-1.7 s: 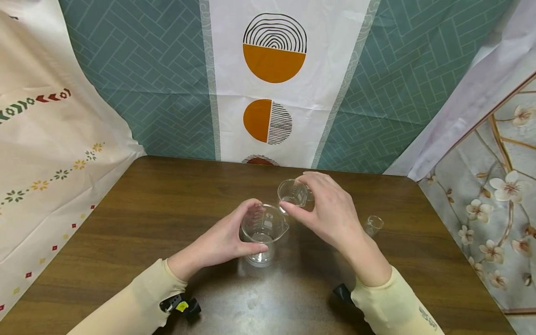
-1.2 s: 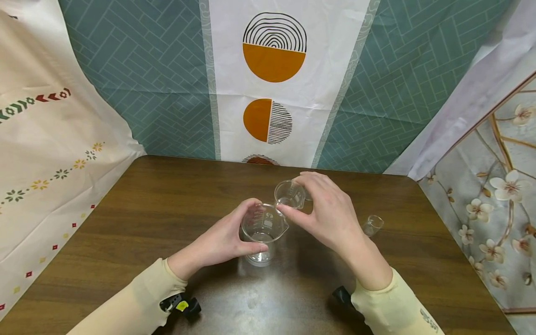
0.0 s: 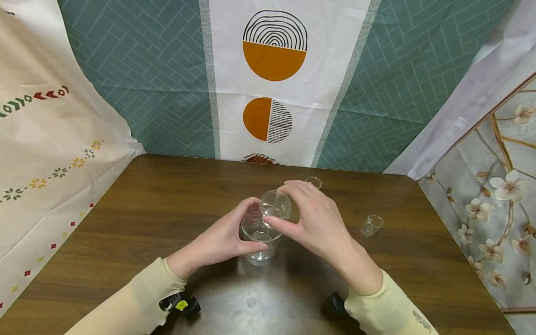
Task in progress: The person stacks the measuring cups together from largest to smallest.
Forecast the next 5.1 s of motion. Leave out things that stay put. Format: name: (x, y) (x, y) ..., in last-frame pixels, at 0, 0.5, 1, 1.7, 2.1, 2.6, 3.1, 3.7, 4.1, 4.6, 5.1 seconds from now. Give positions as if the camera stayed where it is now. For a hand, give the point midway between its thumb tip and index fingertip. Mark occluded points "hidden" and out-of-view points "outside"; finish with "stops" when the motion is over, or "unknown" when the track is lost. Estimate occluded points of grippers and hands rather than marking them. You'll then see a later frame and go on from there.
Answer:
medium clear glass measuring cup: (275, 208) (271, 212) (270, 215) (269, 216) (268, 218) (268, 219) (268, 220) (267, 221) stops
right hand: (270, 209) (266, 212) (265, 213) (263, 216) stops

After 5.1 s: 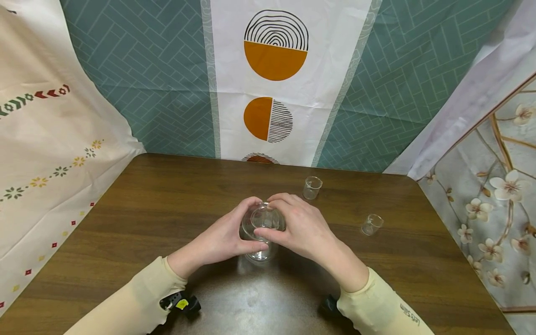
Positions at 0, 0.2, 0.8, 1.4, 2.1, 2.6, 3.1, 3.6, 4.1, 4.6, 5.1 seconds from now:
medium clear glass measuring cup: (265, 221) (265, 222) (263, 223) (262, 225) (261, 226) (261, 226) (260, 228) (260, 229) (260, 231) stops

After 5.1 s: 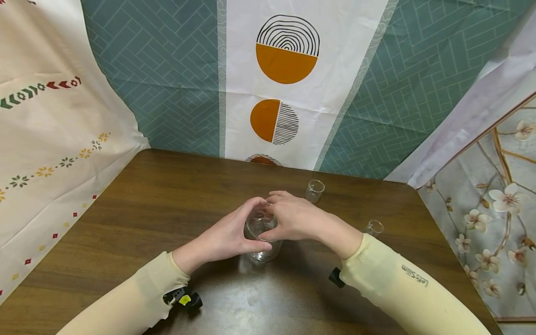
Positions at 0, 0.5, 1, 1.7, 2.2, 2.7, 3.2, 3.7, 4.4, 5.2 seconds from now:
right hand: (262, 231) (265, 233) (266, 231) (268, 224) (267, 223) (264, 220) (267, 211) (272, 203) (285, 196) (298, 192)

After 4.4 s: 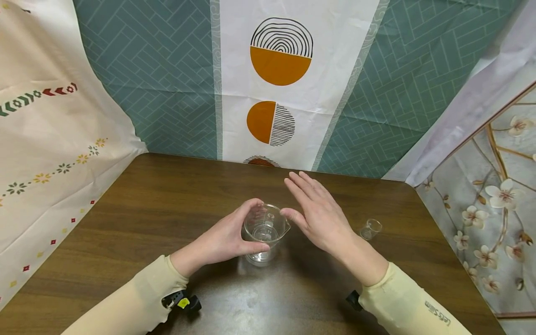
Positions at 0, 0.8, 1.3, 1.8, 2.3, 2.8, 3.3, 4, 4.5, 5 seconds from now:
right hand: (281, 196) (295, 193) (301, 190) (305, 188) (307, 185) unknown

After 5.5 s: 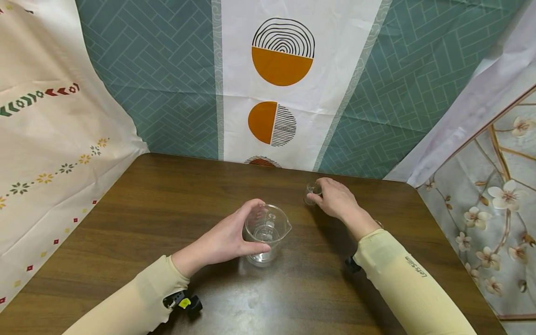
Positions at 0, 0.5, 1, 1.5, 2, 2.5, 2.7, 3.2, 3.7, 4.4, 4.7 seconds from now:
right hand: (312, 188) (312, 189) (312, 191) (310, 191) (310, 191) (310, 193) (309, 194) (307, 195) stops

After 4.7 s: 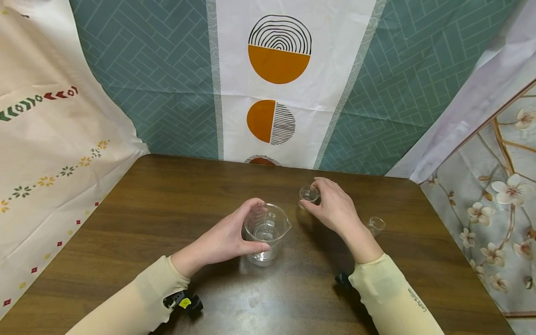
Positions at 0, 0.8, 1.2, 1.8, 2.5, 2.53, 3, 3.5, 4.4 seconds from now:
small clear glass measuring cup: (308, 197) (309, 197) (310, 199) (308, 199) (307, 199) (307, 199) (306, 200) (304, 201) (294, 207)
right hand: (306, 196) (307, 197) (307, 198) (306, 198) (303, 198) (303, 198) (302, 199) (300, 201) (289, 207)

